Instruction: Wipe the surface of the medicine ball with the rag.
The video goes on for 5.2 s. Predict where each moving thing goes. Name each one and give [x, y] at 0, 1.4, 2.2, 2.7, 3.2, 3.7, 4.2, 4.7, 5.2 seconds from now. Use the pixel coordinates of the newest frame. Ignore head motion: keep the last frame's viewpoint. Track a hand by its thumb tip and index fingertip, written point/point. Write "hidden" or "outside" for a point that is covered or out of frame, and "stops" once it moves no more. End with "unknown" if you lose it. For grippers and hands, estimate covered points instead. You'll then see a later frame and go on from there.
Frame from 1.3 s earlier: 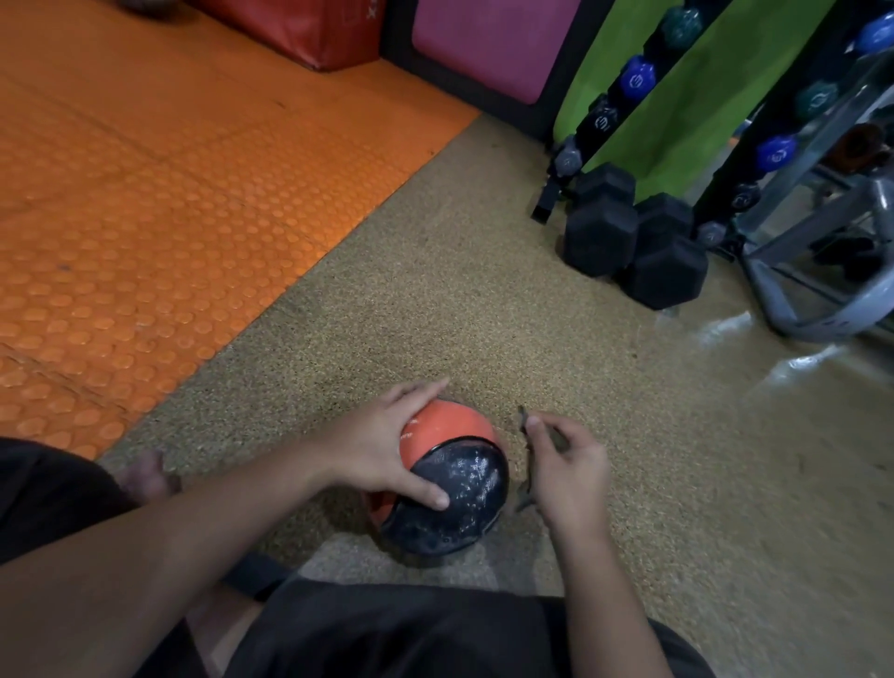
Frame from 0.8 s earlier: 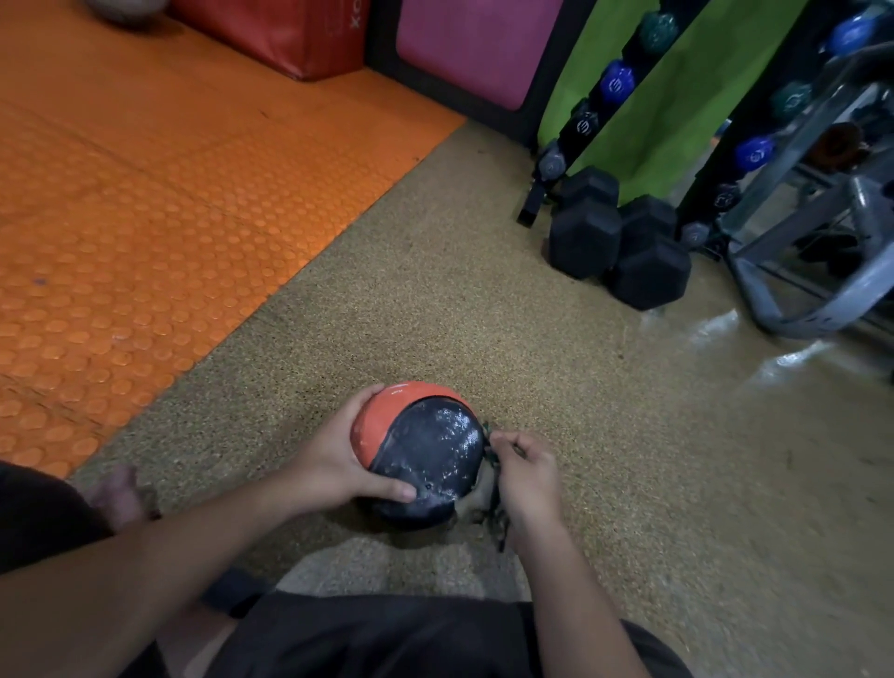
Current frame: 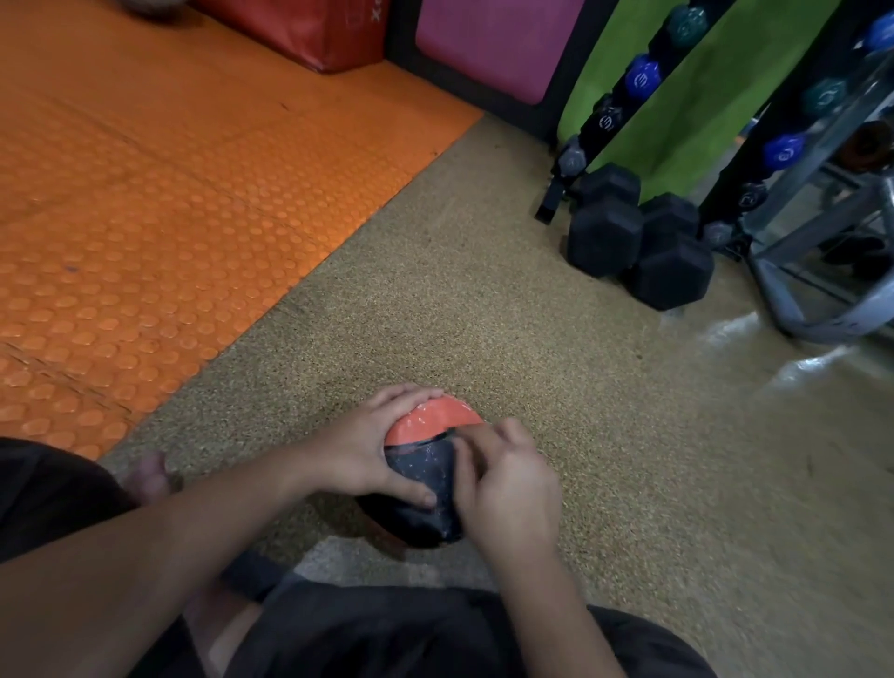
orange and black 2 kg medicine ball: [423, 471] [438, 472] [466, 465] [430, 467] [427, 469] [424, 470] [421, 469] [421, 469] [434, 477]
olive-gray rag: [471, 456] [508, 459] [545, 484] [498, 460] [482, 465] [477, 467] [497, 465] [520, 487] [536, 520]
left hand: [431, 504]/[446, 390] [472, 510]/[464, 387] [474, 529]/[462, 390] [429, 535]/[436, 390] [429, 543]/[431, 402] [428, 544]/[422, 401] [425, 550]/[419, 398] [425, 542]/[422, 393] [430, 468]/[402, 440]
right hand: [461, 443]/[460, 439] [491, 447]/[491, 443] [538, 439]/[533, 433] [488, 443]/[487, 433] [472, 448]/[472, 439] [468, 454]/[467, 446] [493, 450]/[491, 446] [528, 442]/[520, 446] [505, 428]/[505, 455]

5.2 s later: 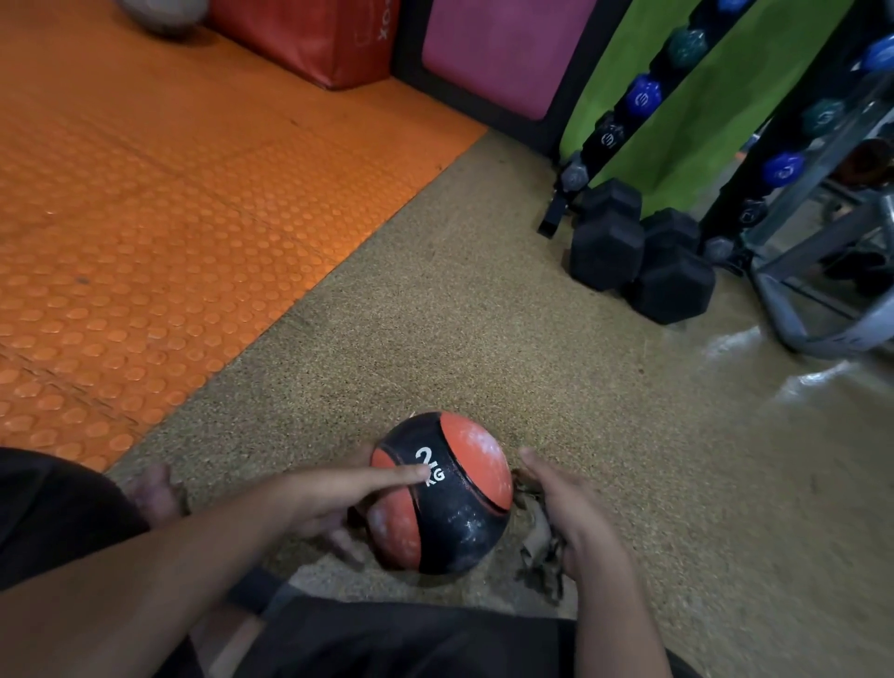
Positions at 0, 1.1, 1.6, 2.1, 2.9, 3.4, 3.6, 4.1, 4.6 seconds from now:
orange and black 2 kg medicine ball: [437, 492] [419, 458] [412, 474] [405, 476] [420, 465] [406, 477] [403, 479] stops
olive-gray rag: [539, 537] [494, 491] [427, 493] [415, 494] [479, 472] [424, 492] [461, 504] [396, 494] [420, 493]
left hand: [434, 484]/[406, 454] [412, 477]/[416, 379] [417, 517]/[420, 397] [398, 525]/[406, 398] [387, 536]/[407, 389] [414, 511]/[430, 391] [419, 535]/[431, 396] [401, 486]/[423, 398] [402, 491]/[408, 398]
right hand: [509, 444]/[509, 470] [487, 448]/[495, 438] [412, 480]/[411, 463] [400, 477]/[401, 462] [470, 439]/[470, 437] [400, 477]/[402, 465] [482, 443]/[479, 445] [377, 477]/[376, 468] [381, 478]/[379, 481]

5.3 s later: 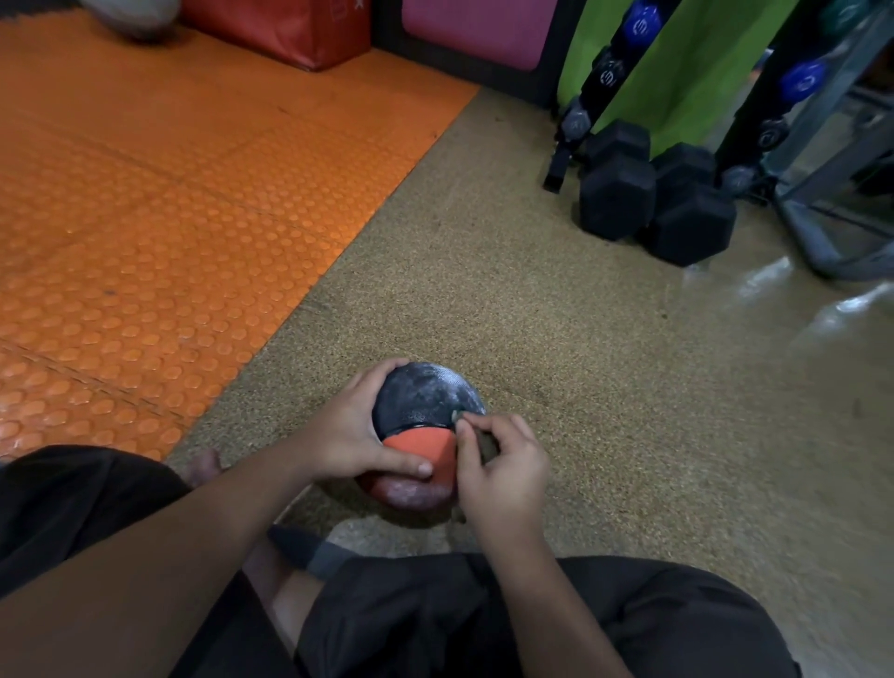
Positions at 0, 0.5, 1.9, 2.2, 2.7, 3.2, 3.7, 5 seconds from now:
orange and black 2 kg medicine ball: [419, 438] [407, 441] [392, 438] [387, 441] [385, 440] [376, 434] [373, 439] [358, 441]
olive-gray rag: [481, 446] [479, 444] [449, 487] [460, 450] [457, 455] [446, 475] [440, 443] [422, 458]
left hand: [430, 472]/[413, 358] [398, 472]/[401, 360] [356, 474]/[380, 362] [345, 479]/[377, 373] [342, 482]/[376, 376] [328, 461]/[366, 358] [387, 474]/[394, 360] [343, 480]/[379, 366]
right hand: [467, 425]/[462, 421] [464, 421]/[461, 419] [465, 413]/[460, 410] [447, 421]/[444, 420] [445, 425]/[442, 424] [448, 412]/[450, 412] [430, 425]/[429, 422] [407, 437]/[407, 442]

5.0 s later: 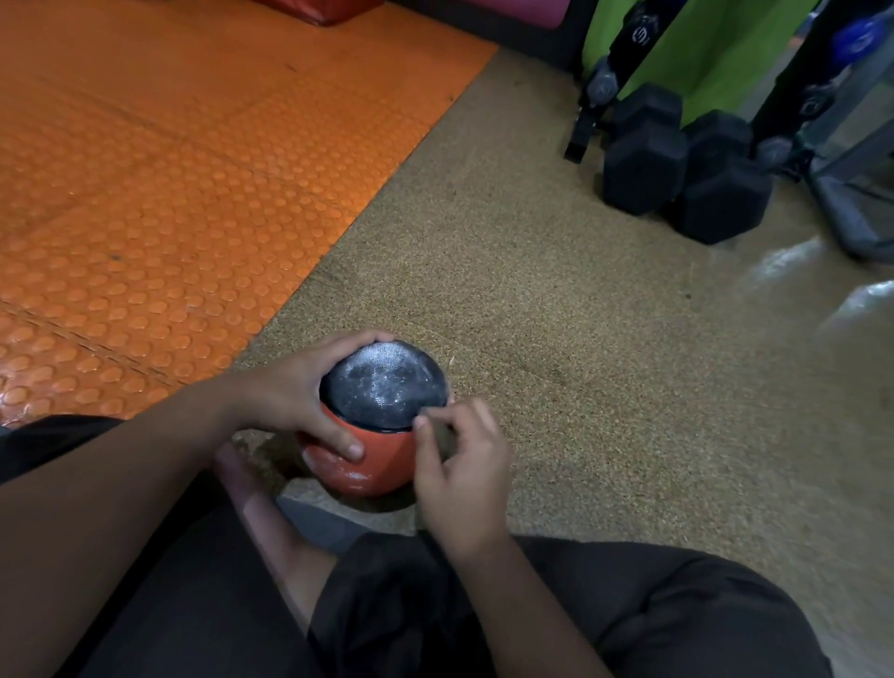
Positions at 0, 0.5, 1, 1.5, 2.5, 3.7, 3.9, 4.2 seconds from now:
orange and black 2 kg medicine ball: [374, 418] [373, 415] [418, 412] stops
olive-gray rag: [441, 438] [448, 463] [489, 437] [501, 409] [460, 427] [428, 445] [462, 403] [460, 412]
left hand: [359, 458]/[396, 341] [346, 435]/[370, 345] [431, 471]/[444, 338] [423, 461]/[441, 334] [410, 464]/[431, 339] [410, 462]/[433, 337] [412, 464]/[432, 337] [415, 455]/[432, 334]
right hand: [426, 415]/[426, 420] [452, 389]/[443, 392] [489, 382]/[488, 385] [496, 384]/[496, 388] [443, 410]/[444, 413] [425, 436]/[419, 416] [463, 397]/[459, 378] [442, 408]/[433, 385]

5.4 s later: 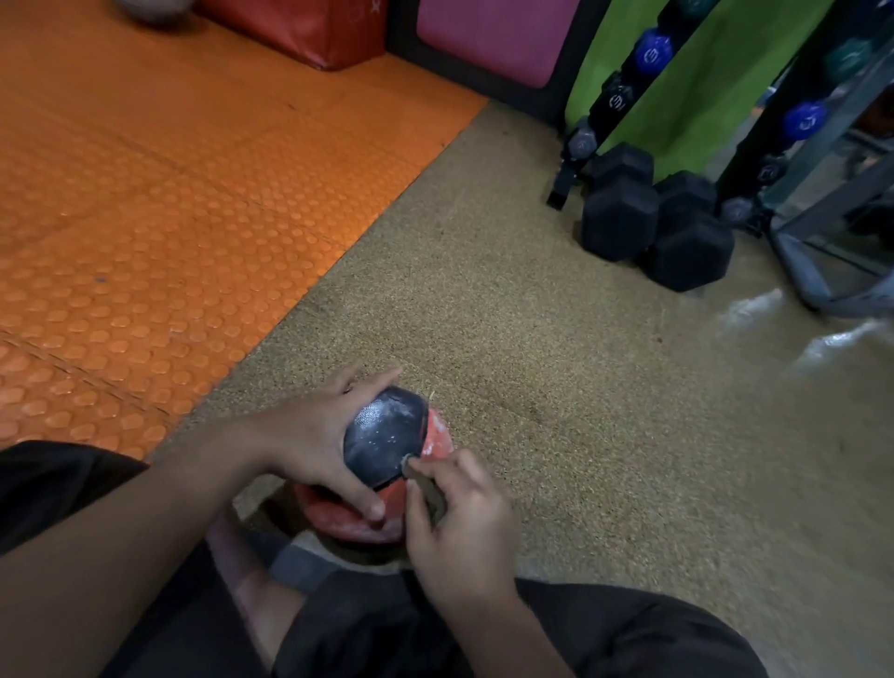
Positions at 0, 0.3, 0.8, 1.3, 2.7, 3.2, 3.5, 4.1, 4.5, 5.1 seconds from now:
orange and black 2 kg medicine ball: [373, 466] [375, 469] [380, 474] [389, 477] [393, 477] [393, 470] [388, 471] [383, 480] [375, 483] [374, 489]
olive-gray rag: [426, 492] [449, 469] [447, 477] [421, 494] [395, 506] [446, 480] [434, 491] [464, 451] [470, 449] [425, 502]
left hand: [372, 521]/[403, 365] [384, 519]/[412, 383] [372, 532]/[427, 391] [389, 529]/[437, 394] [390, 528]/[432, 390] [387, 531]/[431, 390] [377, 533]/[424, 388] [356, 537]/[430, 397] [343, 540]/[427, 401] [323, 547]/[420, 411]
right hand: [412, 481]/[408, 460] [436, 453]/[433, 449] [434, 459]/[433, 451] [409, 474]/[410, 464] [382, 487]/[382, 480] [440, 458]/[438, 454] [421, 477]/[416, 458] [455, 433]/[449, 426] [460, 435]/[456, 428] [410, 487]/[403, 476]

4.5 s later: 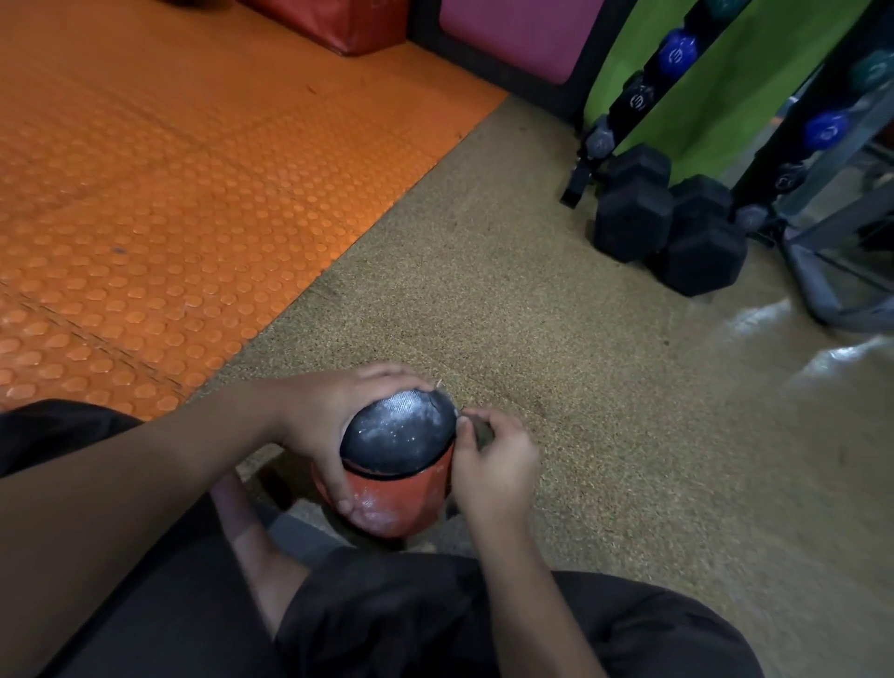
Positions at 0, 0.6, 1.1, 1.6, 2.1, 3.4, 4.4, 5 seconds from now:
orange and black 2 kg medicine ball: [384, 461] [383, 466] [362, 457] [365, 463] [370, 465] [365, 461] [334, 419] [435, 436]
olive-gray rag: [478, 435] [433, 481] [446, 460] [442, 494] [457, 481] [436, 460] [392, 507] [394, 483]
left hand: [351, 514]/[438, 385] [331, 519]/[431, 394] [377, 495]/[416, 368] [363, 528]/[413, 385] [364, 530]/[415, 384] [352, 517]/[406, 384] [320, 402]/[343, 340] [397, 431]/[401, 393]
right hand: [468, 420]/[464, 413] [419, 466]/[413, 455] [432, 434]/[430, 425] [449, 440]/[451, 424] [456, 446]/[452, 441] [427, 437]/[420, 432] [403, 452]/[398, 450] [385, 451]/[383, 459]

